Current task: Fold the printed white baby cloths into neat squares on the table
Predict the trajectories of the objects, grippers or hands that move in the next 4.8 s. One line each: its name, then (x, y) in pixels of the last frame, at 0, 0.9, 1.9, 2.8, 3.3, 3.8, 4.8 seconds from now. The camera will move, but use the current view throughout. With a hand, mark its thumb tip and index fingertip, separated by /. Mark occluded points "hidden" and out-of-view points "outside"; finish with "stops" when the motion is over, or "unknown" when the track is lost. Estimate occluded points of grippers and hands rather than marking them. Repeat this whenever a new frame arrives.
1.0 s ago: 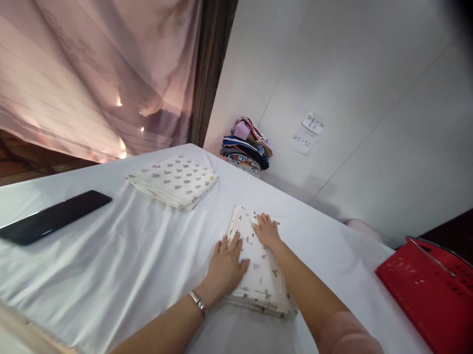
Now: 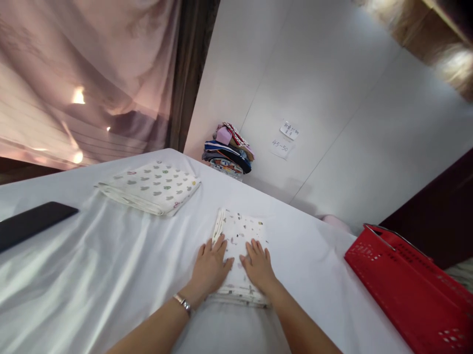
white baby cloth with small mixed prints: (241, 254) (254, 260) stops
left hand: (229, 257)/(227, 242) (238, 274)/(238, 254) (238, 283)/(238, 288) stops
right hand: (242, 252)/(246, 240) (275, 259)/(281, 245) (227, 230)/(228, 221) (224, 225)/(231, 215) (226, 226)/(231, 216) (239, 223)/(244, 215) (219, 237)/(225, 221)

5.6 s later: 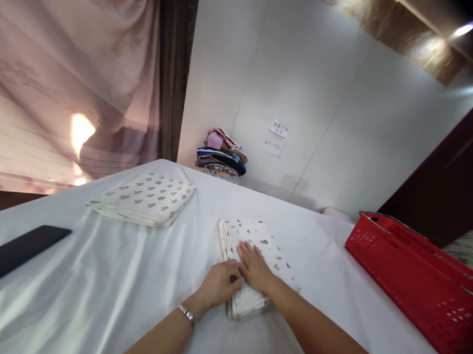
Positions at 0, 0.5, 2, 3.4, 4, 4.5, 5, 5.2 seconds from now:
left hand: (239, 280)/(239, 288) (242, 267)/(248, 265) (242, 273)/(245, 274) (241, 275)/(244, 281) stops
right hand: (239, 260)/(237, 245) (240, 276)/(236, 256) (285, 258)/(285, 256) (232, 235)/(233, 225) (239, 230)/(243, 221) (254, 223)/(257, 219) unknown

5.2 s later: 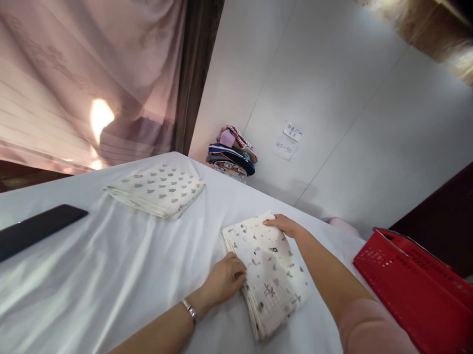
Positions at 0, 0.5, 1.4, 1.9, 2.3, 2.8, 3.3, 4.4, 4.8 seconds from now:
white baby cloth with small mixed prints: (266, 272) (276, 283) (289, 197) (250, 258) (250, 261) (247, 262) (245, 263) stops
left hand: (243, 276)/(244, 283) (242, 272)/(239, 279) (276, 164)/(263, 159) (214, 294)/(227, 287) (218, 309)/(226, 291) (223, 262)/(221, 259) (228, 269)/(219, 279) (228, 300)/(209, 302) (227, 274)/(213, 291)
right hand: (265, 224)/(265, 223) (290, 251)/(287, 245) (328, 183)/(327, 176) (283, 292)/(276, 287) (290, 309)/(275, 290) (253, 261)/(247, 259) (229, 219)/(231, 222) (220, 222)/(224, 225) (227, 223)/(226, 224)

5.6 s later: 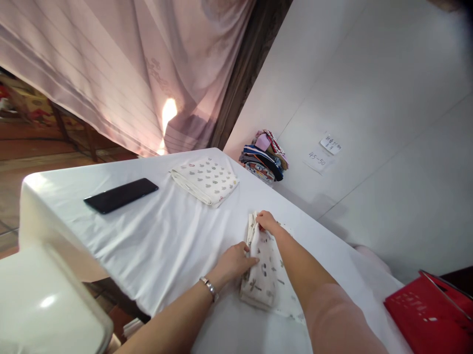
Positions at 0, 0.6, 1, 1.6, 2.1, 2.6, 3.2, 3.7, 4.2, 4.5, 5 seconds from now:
left hand: (257, 260)/(249, 253) (256, 271)/(252, 267) (261, 292)/(255, 284) (260, 327)/(248, 324) (263, 323)/(253, 312) (278, 262)/(273, 253) (283, 253)/(273, 238) (268, 233)/(257, 219) stops
right hand: (258, 221)/(256, 219) (254, 222)/(252, 223) (253, 222)/(252, 224) (256, 228)/(249, 228) (256, 246)/(250, 237) (255, 260)/(251, 244) (288, 265)/(286, 251) (280, 251)/(281, 240) (277, 231)/(281, 223) (276, 236)/(279, 228) (279, 254)/(281, 241)

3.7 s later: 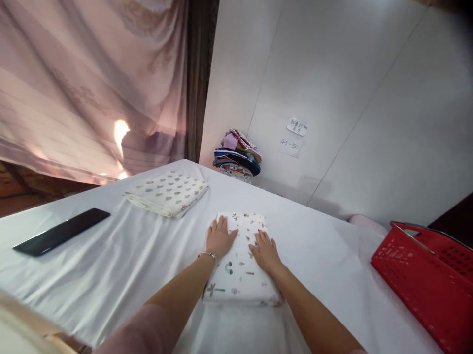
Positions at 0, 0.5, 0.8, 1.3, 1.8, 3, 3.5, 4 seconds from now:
white baby cloth with small mixed prints: (242, 258) (242, 258) (242, 258) (242, 258) (242, 258) (242, 258) (242, 258) (251, 293)
left hand: (236, 229)/(226, 218) (236, 230)/(225, 218) (235, 230)/(225, 218) (235, 229)/(226, 218) (233, 262)/(231, 245) (202, 299)/(227, 281) (217, 290)/(234, 271) (232, 330)/(248, 304)
right hand: (251, 243)/(255, 232) (249, 224)/(255, 216) (248, 230)/(253, 221) (249, 247)/(253, 233) (251, 278)/(255, 259) (265, 305)/(258, 275) (244, 304)/(238, 270) (275, 347)/(265, 326)

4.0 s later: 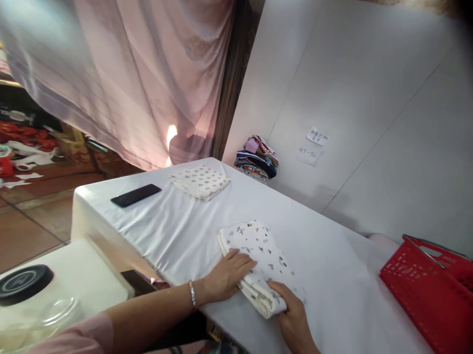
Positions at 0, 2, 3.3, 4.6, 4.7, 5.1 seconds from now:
left hand: (242, 282)/(257, 266) (250, 228)/(252, 223) (255, 229)/(255, 230) (253, 224)/(252, 226) (253, 224)/(252, 226) (261, 234)/(264, 228)
right hand: (274, 303)/(268, 287) (287, 240)/(291, 243) (277, 241)/(274, 240) (270, 232)/(269, 237) stops

